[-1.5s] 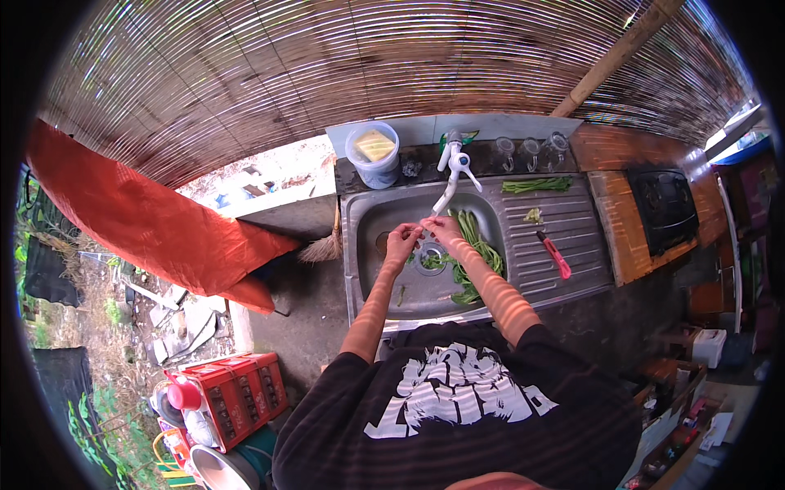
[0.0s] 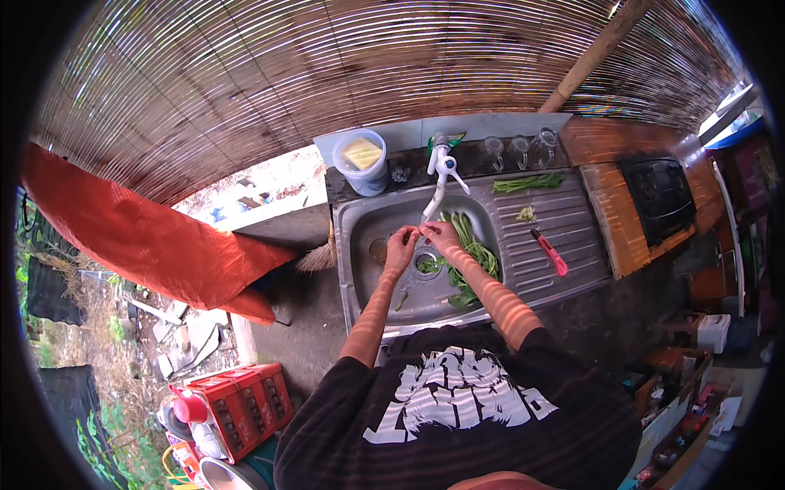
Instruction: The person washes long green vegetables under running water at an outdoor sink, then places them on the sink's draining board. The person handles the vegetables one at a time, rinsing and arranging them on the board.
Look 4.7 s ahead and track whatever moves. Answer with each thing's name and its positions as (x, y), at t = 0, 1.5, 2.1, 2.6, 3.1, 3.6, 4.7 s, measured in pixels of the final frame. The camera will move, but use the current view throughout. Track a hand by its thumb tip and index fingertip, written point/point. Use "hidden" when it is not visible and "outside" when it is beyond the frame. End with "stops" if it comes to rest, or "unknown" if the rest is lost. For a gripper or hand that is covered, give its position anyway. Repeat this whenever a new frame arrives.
pink-handled knife: (551, 252) (551, 252) (551, 252) (543, 245) (542, 239) (525, 229) (542, 242)
short green vegetable stem: (417, 230) (423, 220) (392, 253) (453, 257) (490, 228) (490, 232) (517, 235)
left hand: (417, 231)/(417, 232) (422, 221)/(423, 223) (396, 253)/(398, 256) (454, 253)/(452, 250) (493, 230)/(487, 229) (492, 234)/(486, 232) (514, 230)/(502, 226)
right hand: (421, 228)/(422, 227) (467, 204)/(470, 186) (445, 216)/(446, 196) (536, 246)/(539, 235) (533, 247)/(532, 236) (515, 236)/(507, 227) (541, 255)/(528, 237)

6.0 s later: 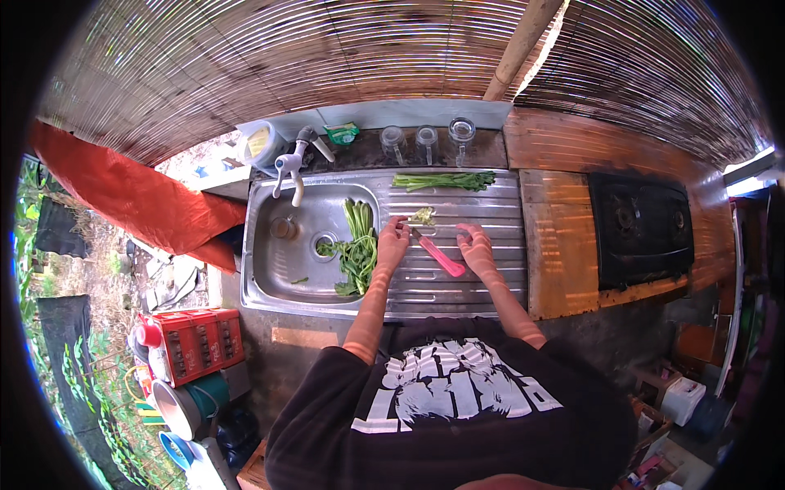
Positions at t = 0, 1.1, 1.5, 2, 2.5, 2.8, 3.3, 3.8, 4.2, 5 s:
short green vegetable stem: (299, 281) (299, 281) (292, 237) (237, 223) (244, 225) (256, 233) (337, 245) (387, 263) (383, 255) (374, 241)
left hand: (406, 229)/(404, 219) (309, 276)/(310, 269) (290, 249)/(296, 244) (241, 231)/(251, 226) (240, 226)/(253, 223) (230, 223)/(242, 218) (277, 248)/(282, 245) (327, 244)/(328, 238) (412, 225)/(409, 216) (369, 242)/(372, 240)
right hand: (461, 238)/(459, 227) (360, 274)/(357, 263) (321, 269)/(323, 257) (247, 221)/(252, 214) (256, 229)/(259, 222) (264, 233)/(267, 229) (336, 248)/(344, 241) (386, 271)/(393, 264) (443, 262)/(446, 253) (401, 238)/(400, 229)

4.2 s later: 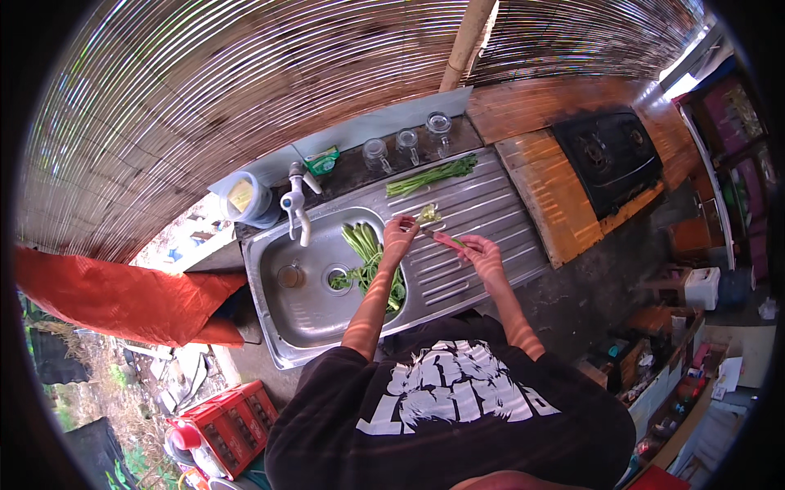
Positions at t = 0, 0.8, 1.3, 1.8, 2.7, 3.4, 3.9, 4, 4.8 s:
white faucet lever handle: (291, 217) (291, 217) (291, 217) (304, 211) (312, 211) (312, 211) (312, 211) (312, 211) (295, 215)
short green vegetable stem: (411, 262) (396, 252) (325, 264) (321, 243) (323, 251) (325, 252) (322, 247) (322, 245) (275, 275)
left hand: (417, 227)/(410, 221) (393, 254)/(393, 252) (323, 268)/(324, 264) (317, 248)/(321, 244) (319, 256)/(324, 250) (317, 256)/(322, 253) (313, 251)/(317, 249) (311, 249)/(315, 247) (266, 281)/(266, 275)
right hand: (462, 249)/(461, 240) (419, 240)/(414, 233) (328, 227)/(330, 195) (320, 218)/(315, 184) (323, 246)/(323, 248) (325, 249)/(326, 247) (326, 245)/(328, 240) (326, 244)/(327, 238) (315, 229)/(315, 214)

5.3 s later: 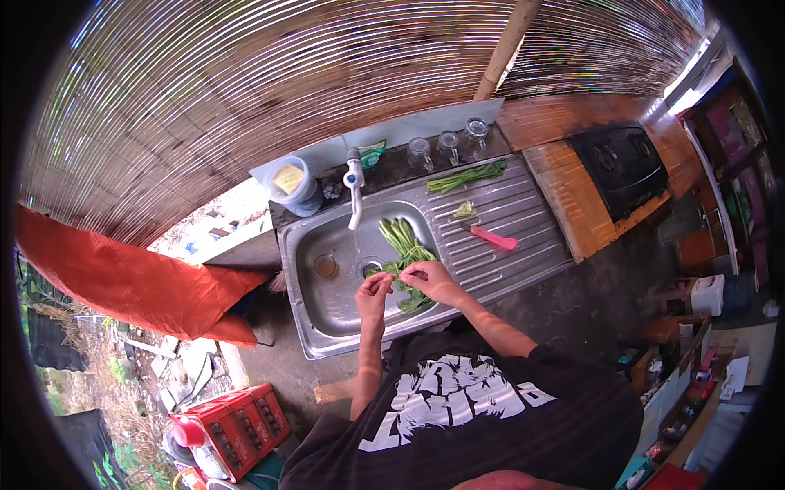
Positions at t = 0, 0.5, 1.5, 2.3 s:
short green vegetable stem: (396, 277) (445, 230) hidden hidden
left hand: (388, 277)/(384, 272) (445, 239)/(443, 235) (395, 281)/(391, 281) (421, 256)/(415, 253)
right hand: (402, 280)/(400, 272) (451, 235)/(445, 234) (465, 196)/(461, 192) (463, 235)/(458, 232)

